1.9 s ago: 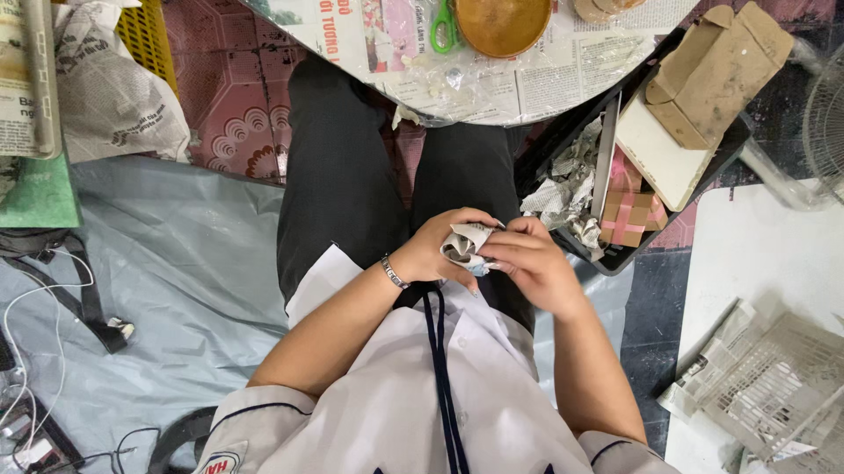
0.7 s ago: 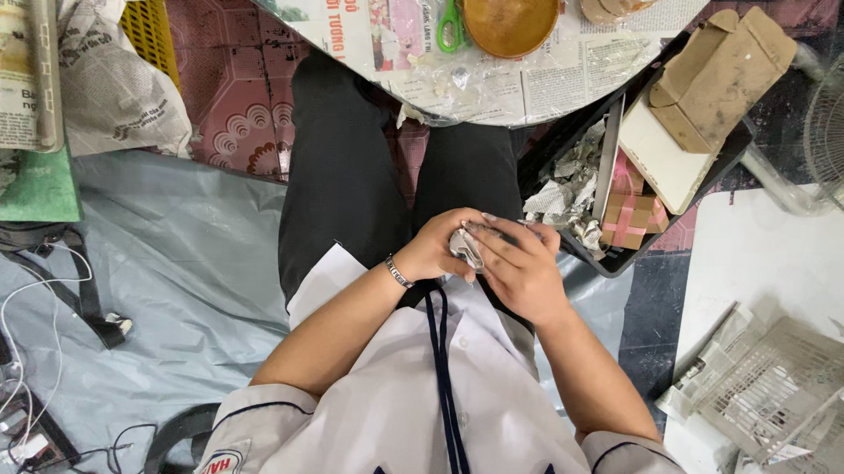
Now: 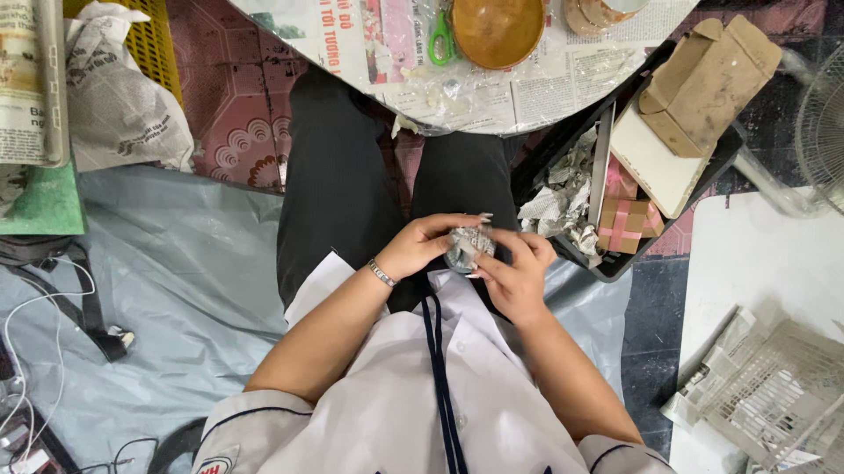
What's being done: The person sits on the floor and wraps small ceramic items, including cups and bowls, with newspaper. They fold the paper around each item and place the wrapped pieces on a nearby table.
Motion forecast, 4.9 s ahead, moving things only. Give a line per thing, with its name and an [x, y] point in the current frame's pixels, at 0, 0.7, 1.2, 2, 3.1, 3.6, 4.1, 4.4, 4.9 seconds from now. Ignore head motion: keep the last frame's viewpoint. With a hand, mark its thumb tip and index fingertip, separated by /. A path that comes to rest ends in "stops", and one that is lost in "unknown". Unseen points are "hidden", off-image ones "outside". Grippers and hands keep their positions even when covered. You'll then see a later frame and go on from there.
newspaper-wrapped cup: [470, 249] [491, 252] [478, 240] [511, 252] [474, 225] [455, 197] [458, 151] [490, 92] outside
left hand: [458, 240]/[477, 222] [493, 250]/[506, 225] [475, 236]/[490, 213] [452, 253]/[447, 214] [478, 213]/[471, 183] [407, 169]/[431, 137] [404, 135]/[424, 109] [431, 143]/[426, 68] [374, 161]/[394, 146]
right hand: [469, 270]/[474, 255] [456, 304]/[465, 278] [469, 240]/[495, 197] [551, 219]/[534, 220] [533, 218]/[527, 169] [449, 245]/[490, 195] [453, 210]/[519, 123] [496, 132]/[548, 70] outside

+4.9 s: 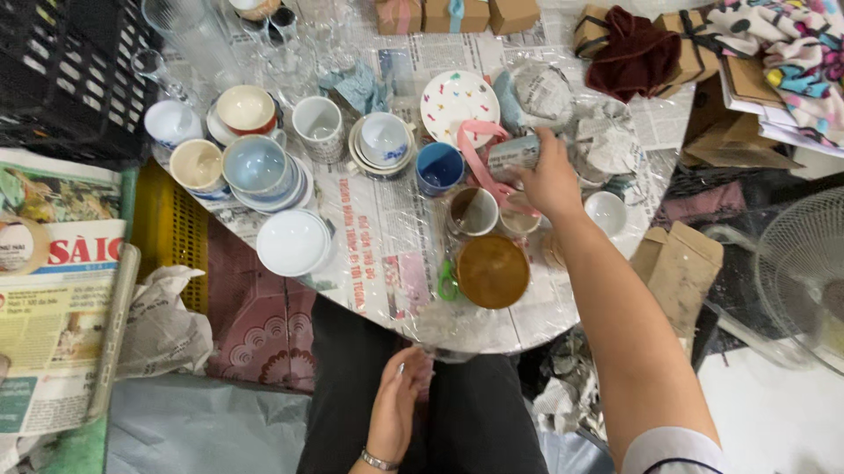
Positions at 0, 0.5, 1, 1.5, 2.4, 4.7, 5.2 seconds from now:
newspaper-wrapped cup: [514, 157] [495, 165] [498, 168] [489, 163] [500, 183] stops
left hand: [399, 370]/[414, 348] [402, 363]/[424, 354] [405, 362]/[424, 352] [406, 361]/[425, 349] [415, 383]/[428, 373] unknown
right hand: [515, 171]/[540, 127] [498, 182]/[510, 140] [505, 175]/[515, 142] [479, 183]/[478, 151] [509, 306]/[507, 292] unknown

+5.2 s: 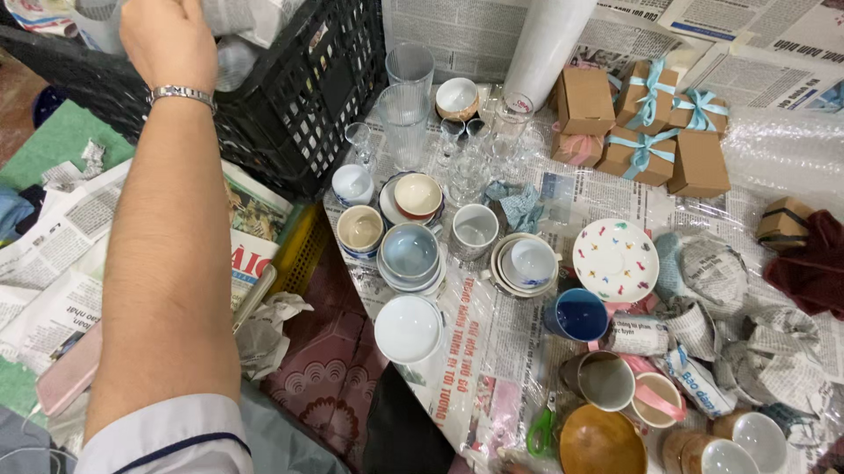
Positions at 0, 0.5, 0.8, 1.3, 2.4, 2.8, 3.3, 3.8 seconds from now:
torn newspaper sheet with red masthead: [227, 16] [469, 419] outside outside outside outside outside outside
left hand: outside/[177, 0] [436, 369]/[464, 366] outside outside outside outside outside outside

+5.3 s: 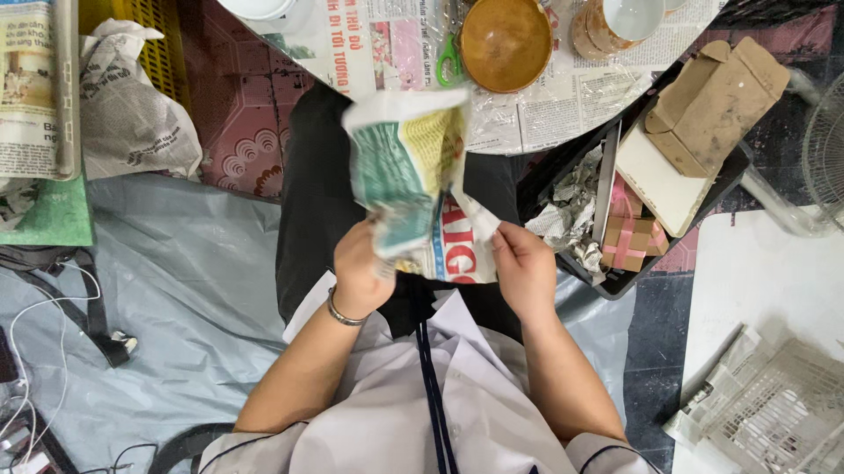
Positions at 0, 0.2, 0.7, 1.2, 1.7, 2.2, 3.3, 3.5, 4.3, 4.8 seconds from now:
torn newspaper sheet with red masthead: [419, 191] [401, 196] [421, 200] [424, 217] [382, 182] [457, 220] [471, 230] [484, 231] [483, 236] [489, 248]
left hand: [404, 243]/[396, 224] [347, 223]/[347, 201] [358, 204]/[330, 179] [430, 243]/[438, 232] [437, 255]/[444, 236] [486, 299]/[481, 256] [435, 198]/[471, 175] [460, 221]/[456, 201] [434, 193]/[449, 188] [448, 256]/[462, 245]
right hand: [493, 236]/[496, 224] [491, 234]/[488, 230] [505, 240]/[498, 224] [472, 267]/[479, 255] [442, 332]/[487, 217] [522, 237]/[508, 230] [535, 229]/[527, 229] [564, 216]/[549, 217] [564, 202]/[553, 194] [561, 219]/[562, 205]

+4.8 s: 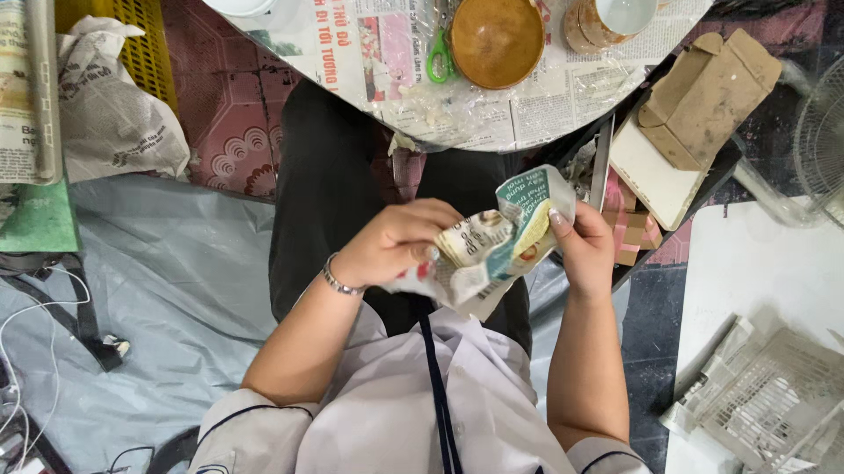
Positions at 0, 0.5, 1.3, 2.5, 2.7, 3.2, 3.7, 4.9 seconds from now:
torn newspaper sheet with red masthead: [485, 248] [487, 244] [472, 215] [509, 233] [515, 245] [529, 275] [538, 285] [495, 289]
left hand: [443, 257]/[458, 246] [479, 298]/[490, 263] [479, 298]/[502, 281] [493, 320]/[516, 304] [489, 315]/[513, 301] [490, 323]/[511, 311] [484, 324]/[496, 316] [437, 240]/[452, 212]
right hand: [558, 217]/[558, 203] [572, 239]/[572, 224] [601, 277]/[590, 249] [588, 304]/[604, 290] [596, 309]/[613, 294] [609, 313]/[630, 299] [622, 315]/[639, 295] [612, 234]/[612, 224]

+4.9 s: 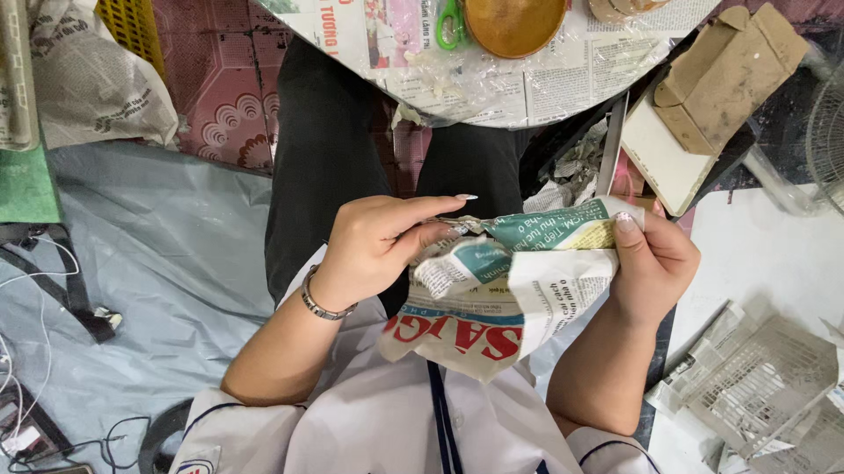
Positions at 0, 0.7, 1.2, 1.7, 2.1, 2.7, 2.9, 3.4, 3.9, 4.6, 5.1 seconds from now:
torn newspaper sheet with red masthead: [501, 279] [420, 169] [370, 194] [382, 188] [398, 229] [428, 248] [429, 248] [433, 260] [450, 270] [410, 254] [444, 258]
left hand: [442, 227]/[460, 198] [441, 195]/[446, 172] [482, 270]/[503, 217] [475, 277]/[459, 185] [490, 274]/[537, 235] [469, 278]/[479, 267] [470, 278]/[482, 272] [429, 236]/[413, 214] [440, 321]/[423, 269] [462, 296]/[444, 207] [409, 265]/[424, 165]
right hand: [624, 223]/[625, 213] [559, 237]/[577, 228] [507, 266]/[496, 203] [517, 234]/[518, 207] [534, 272]/[536, 244] [563, 269]/[544, 264] [572, 266]/[548, 262] [613, 251]/[624, 231] [670, 206]/[698, 183] [508, 233]/[567, 193] [544, 215]/[554, 193]

